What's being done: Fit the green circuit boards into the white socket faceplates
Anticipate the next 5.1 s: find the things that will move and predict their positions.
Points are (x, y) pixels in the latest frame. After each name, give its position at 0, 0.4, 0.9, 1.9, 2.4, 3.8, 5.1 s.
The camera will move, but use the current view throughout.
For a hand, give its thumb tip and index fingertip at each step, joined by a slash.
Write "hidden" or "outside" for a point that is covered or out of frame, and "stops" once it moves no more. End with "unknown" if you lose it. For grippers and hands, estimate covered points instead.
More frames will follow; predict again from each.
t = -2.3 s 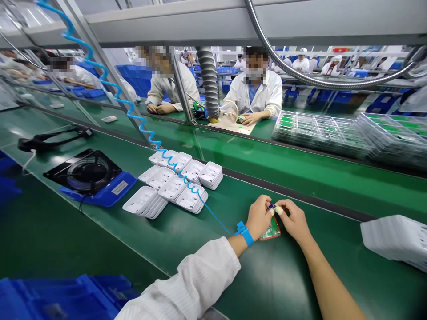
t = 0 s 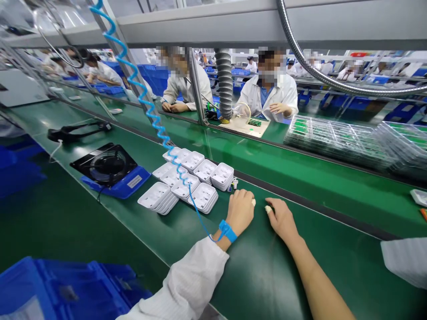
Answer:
green circuit board with orange rim: (282, 241) (282, 241) (282, 241) (290, 251) (291, 256) (305, 236) hidden
white socket faceplate: (203, 196) (203, 196) (205, 196) (277, 222) (272, 228) (276, 227) (284, 230)
small wired display module: (233, 185) (252, 203) (266, 215) (280, 225) (273, 228) hidden hidden
left hand: (251, 200)/(252, 200) (272, 244)/(273, 237) (206, 179)/(204, 182) (269, 219)/(277, 206) (270, 219)/(273, 214) (270, 215)/(273, 215) (273, 219)/(280, 215)
right hand: (269, 208)/(265, 201) (271, 209)/(268, 205) (270, 215)/(273, 214) (287, 221)/(282, 214) (281, 223)/(277, 218) (278, 227)/(274, 228) (282, 234)/(284, 235)

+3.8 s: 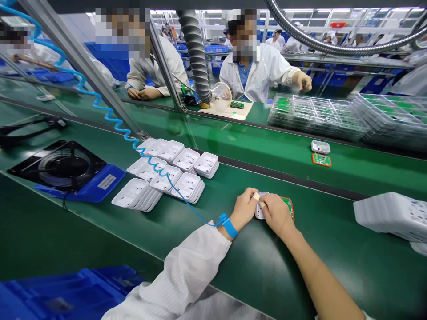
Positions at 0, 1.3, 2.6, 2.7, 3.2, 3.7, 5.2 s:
green circuit board with orange rim: (287, 209) hidden (303, 143) stops
white socket faceplate: (262, 205) (267, 207) (314, 137) stops
stack of white socket faceplates: hidden (416, 169) (416, 169) (416, 169) (416, 169) (416, 169) (344, 154)
left hand: (257, 195)/(260, 194) (259, 198)/(266, 193) (263, 194)/(266, 192) (263, 196)/(266, 193) (262, 198)/(266, 197) (262, 199)/(267, 197) (265, 198)/(269, 199)
right hand: (265, 204)/(262, 206) (269, 210)/(270, 211) (291, 175)/(296, 168) (281, 189)/(282, 181) (279, 196)/(276, 189) (280, 196)/(276, 189) (329, 171)/(351, 158)

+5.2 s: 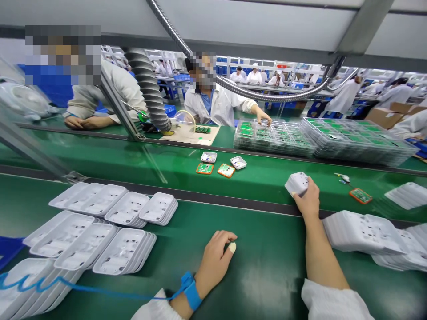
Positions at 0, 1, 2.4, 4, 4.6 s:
white socket faceplate: hidden (232, 242) (229, 252) stops
white socket faceplate: hidden (244, 190) (213, 186) (182, 222) (182, 223)
white socket faceplate: hidden (278, 193) (278, 193) (278, 193) (240, 207)
left hand: (232, 244)/(237, 243) (224, 241)/(224, 223) (190, 227)/(194, 214) (179, 219)/(185, 220) (195, 232)/(179, 212)
right hand: (294, 193)/(309, 177) (241, 238)/(235, 226) (224, 187)/(226, 180) (196, 213)/(207, 208) (249, 200)/(250, 199)

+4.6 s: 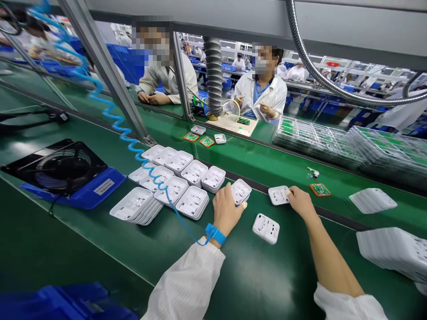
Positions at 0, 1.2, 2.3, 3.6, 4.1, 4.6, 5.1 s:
white socket faceplate: (280, 195) (239, 192) (228, 186) (228, 186) (228, 186) (228, 186) hidden
stack of white socket faceplates: (372, 201) (372, 201) (329, 181) (327, 174) (282, 211) (257, 240) (193, 201)
white socket faceplate: hidden hidden hidden hidden (283, 174) (279, 168) (228, 186)
left hand: (242, 203)/(231, 184) (229, 204)/(224, 194) (248, 216)/(245, 210) (301, 205)/(307, 178) (271, 219)/(265, 197) (252, 241)/(247, 216) (191, 196)/(191, 180)
right hand: (288, 191)/(287, 191) (252, 188)/(250, 185) (321, 183)/(340, 171) (311, 186)/(314, 171) (280, 176)/(289, 170) (279, 168)/(276, 166) (232, 178)/(233, 178)

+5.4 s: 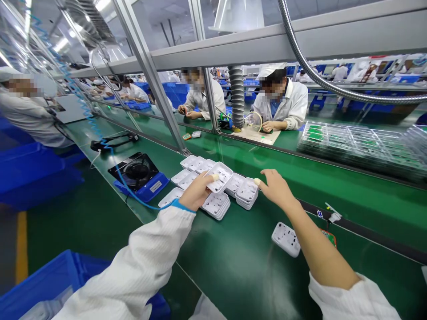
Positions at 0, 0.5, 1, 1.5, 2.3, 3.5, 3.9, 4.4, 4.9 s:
stack of white socket faceplates: (219, 177) (239, 176) stops
green circuit board with orange rim: (329, 238) (329, 238) (329, 238) (329, 238) (329, 238) (329, 238) (329, 238) (308, 290) (312, 276)
small wired display module: (330, 214) (330, 214) (329, 213) (332, 217) (320, 249) (312, 246) (306, 233) (294, 254) (293, 247)
left hand: (219, 177)/(220, 173) (238, 174)/(232, 175) (250, 183)/(250, 175) (327, 220)/(315, 211) (312, 250)/(316, 250) (304, 243)/(308, 241) (281, 249)/(290, 228) (288, 238)/(292, 221) (286, 248)/(292, 224)
right hand: (258, 182)/(262, 176) (295, 213)/(292, 206) (337, 212)/(337, 207) (338, 216)/(335, 215) (330, 253)/(323, 252) (323, 249)/(316, 241) (310, 237)/(317, 239) (305, 252)/(297, 239) (310, 246)/(296, 234)

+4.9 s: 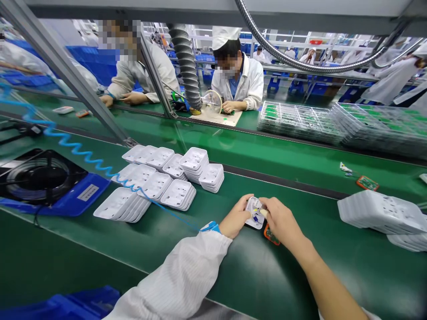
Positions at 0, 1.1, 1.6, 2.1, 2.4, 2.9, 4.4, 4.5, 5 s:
green circuit board with orange rim: (272, 235) (272, 238) (270, 237) (279, 217) (280, 216) (278, 217) hidden hidden hidden
left hand: (251, 218)/(255, 196) (258, 216)/(257, 204) (251, 210)/(252, 206) (251, 205)/(254, 204) (250, 205)/(253, 202) (250, 205)/(253, 202) (252, 210)/(259, 202) (251, 209)/(258, 201) (251, 205)/(257, 199)
right hand: (269, 211)/(259, 205) (268, 212)/(258, 209) (263, 211)/(260, 207) (257, 215)/(254, 217) (258, 214)/(255, 215) (256, 214)/(253, 216) (259, 218)/(261, 206) (258, 220)/(258, 208) (259, 217)/(259, 210)

